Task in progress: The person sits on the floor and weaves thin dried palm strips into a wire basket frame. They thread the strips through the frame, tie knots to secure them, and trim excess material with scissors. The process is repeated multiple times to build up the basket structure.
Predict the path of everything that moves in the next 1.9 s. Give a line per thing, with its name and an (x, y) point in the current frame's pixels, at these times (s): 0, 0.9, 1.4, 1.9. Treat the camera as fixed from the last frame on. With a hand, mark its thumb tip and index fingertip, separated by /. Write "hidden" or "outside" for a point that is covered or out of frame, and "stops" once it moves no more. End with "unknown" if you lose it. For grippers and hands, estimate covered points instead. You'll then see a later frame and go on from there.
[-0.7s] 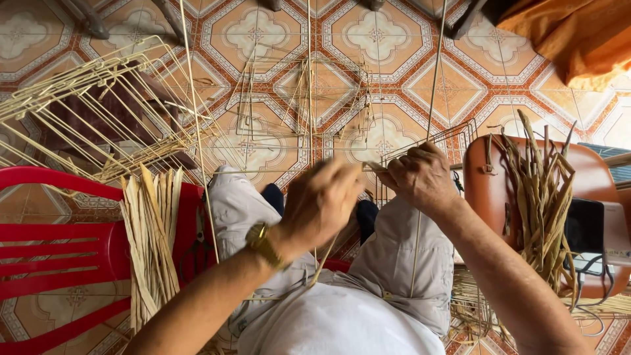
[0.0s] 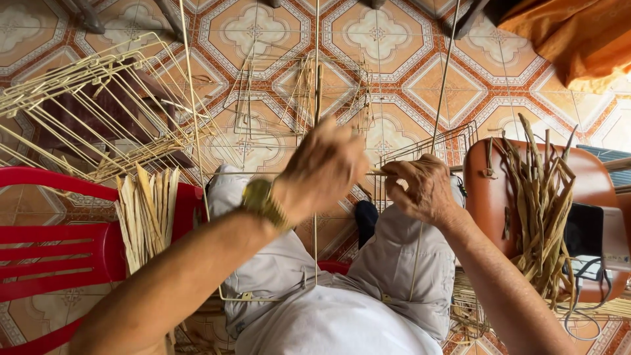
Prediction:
dried palm strip: (367, 177) (369, 173) (341, 198) (365, 191)
left hand: (356, 157)/(347, 173) (363, 163)/(360, 170) (322, 214)/(315, 219) (356, 162)/(364, 164)
right hand: (392, 183)/(387, 172) (372, 169)/(394, 187) (367, 182)/(371, 177) (373, 172)/(392, 185)

